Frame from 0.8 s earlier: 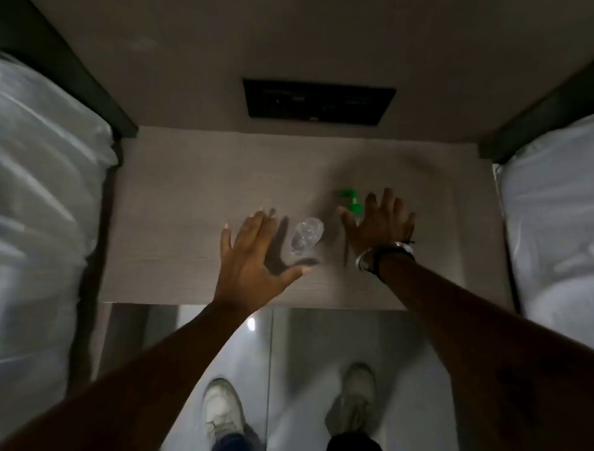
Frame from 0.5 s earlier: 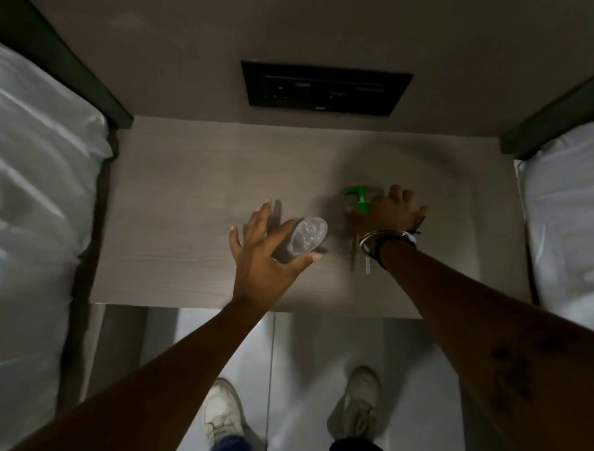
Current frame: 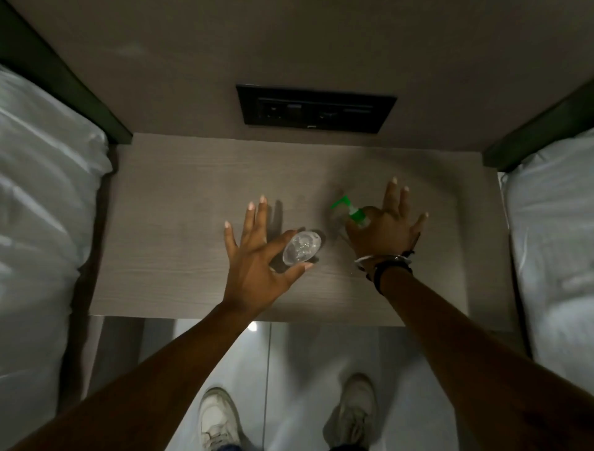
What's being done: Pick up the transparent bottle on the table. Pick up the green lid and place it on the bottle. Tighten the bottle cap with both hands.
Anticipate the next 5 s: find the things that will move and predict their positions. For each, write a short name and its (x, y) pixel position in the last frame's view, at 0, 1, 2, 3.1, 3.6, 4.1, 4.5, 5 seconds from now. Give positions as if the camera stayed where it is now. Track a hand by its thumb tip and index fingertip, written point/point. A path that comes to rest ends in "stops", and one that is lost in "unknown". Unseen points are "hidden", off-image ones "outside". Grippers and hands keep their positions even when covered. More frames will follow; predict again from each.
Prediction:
green pump lid: (353, 211) (333, 175) (304, 232) (309, 229) (307, 235) (307, 230) (311, 229) (312, 235)
left hand: (311, 262)/(298, 230) (311, 254)/(304, 218) (307, 250)/(303, 231) (303, 253)/(308, 219) (302, 255)/(306, 221) (305, 256)/(308, 229) (306, 257)/(309, 218) (306, 256)/(309, 219)
right hand: (346, 217)/(356, 221) (313, 195)/(329, 173) (289, 244)/(308, 220) (279, 238)/(309, 204) (275, 245)/(308, 218) (289, 243)/(301, 216) (293, 243)/(302, 221) (287, 243)/(310, 226)

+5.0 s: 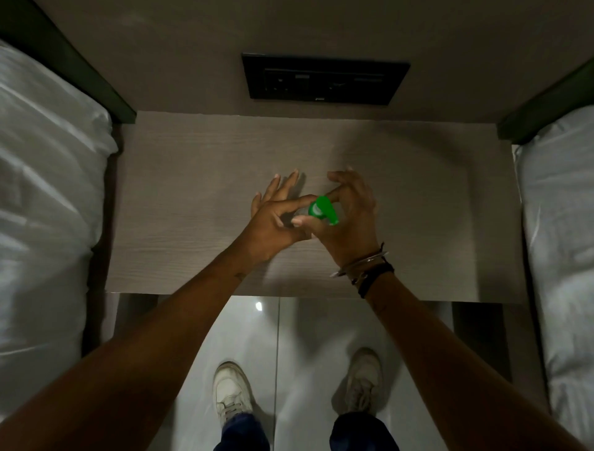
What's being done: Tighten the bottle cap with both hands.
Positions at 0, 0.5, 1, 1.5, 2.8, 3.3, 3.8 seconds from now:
right hand: (297, 218)/(320, 200) (296, 220)/(324, 185) (297, 216)/(322, 194) (294, 217)/(323, 200) (317, 220)/(328, 190) (307, 218)/(326, 204) (311, 220)/(326, 197)

